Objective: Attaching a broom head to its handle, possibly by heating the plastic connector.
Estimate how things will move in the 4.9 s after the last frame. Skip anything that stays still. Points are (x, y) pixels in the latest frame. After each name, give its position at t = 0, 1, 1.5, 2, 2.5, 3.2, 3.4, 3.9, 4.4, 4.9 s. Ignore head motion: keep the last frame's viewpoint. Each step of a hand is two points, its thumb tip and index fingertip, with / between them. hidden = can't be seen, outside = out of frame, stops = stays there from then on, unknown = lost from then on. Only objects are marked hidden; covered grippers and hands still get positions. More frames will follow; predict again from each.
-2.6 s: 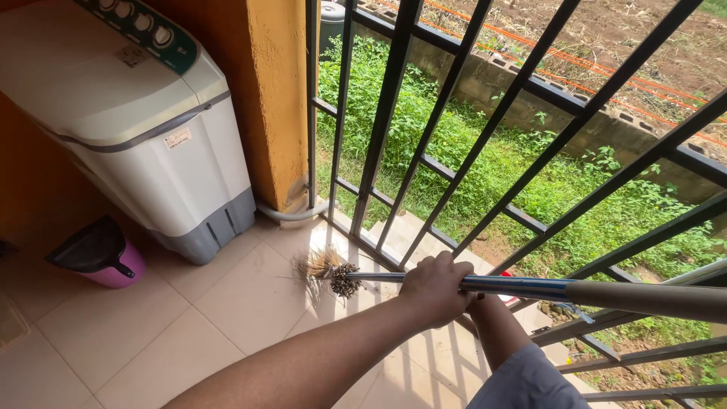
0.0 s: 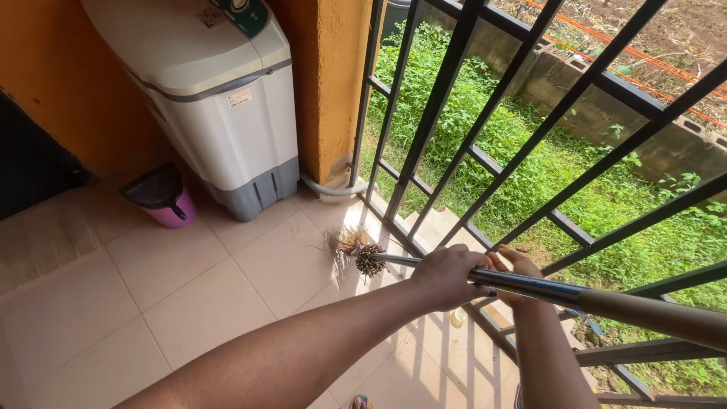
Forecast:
straw broom with long metal handle: (488, 278) (428, 281) (431, 275) (411, 312) (442, 304) (413, 297) (439, 318) (407, 297) (430, 335) (421, 320)
left hand: (490, 295)/(478, 274) (396, 299)/(394, 293) (395, 293)/(394, 289) (370, 297)/(370, 293) (345, 297)/(348, 290) (322, 288)/(325, 284) (323, 286)/(326, 283) (330, 287)/(335, 283) (321, 290)/(326, 286) (330, 288)/(334, 284)
right hand: (512, 255)/(507, 253) (406, 265)/(404, 275) (412, 265)/(418, 273) (393, 302)/(401, 307) (443, 307)/(441, 302) (411, 293)/(414, 301) (440, 314)/(443, 322) (399, 295)/(403, 296) (431, 331)/(429, 339) (421, 317)/(421, 327)

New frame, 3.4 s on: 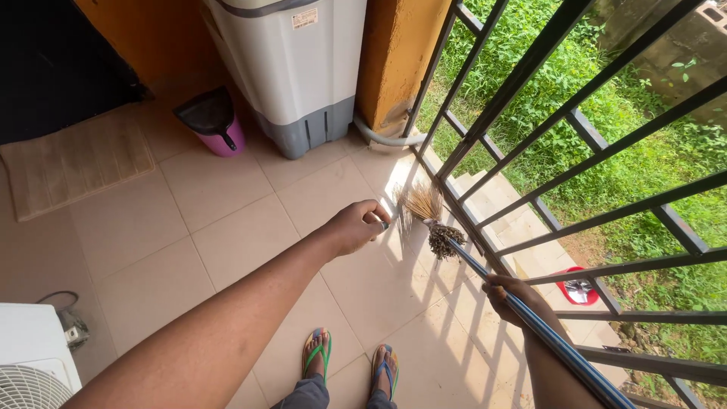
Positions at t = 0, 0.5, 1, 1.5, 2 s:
straw broom with long metal handle: (488, 278) (463, 253) (476, 293) (473, 278) (485, 315)
right hand: (490, 275)/(493, 284) (455, 250)/(460, 252) (478, 290)/(475, 297) (474, 276)/(472, 285) (482, 306)/(483, 316)

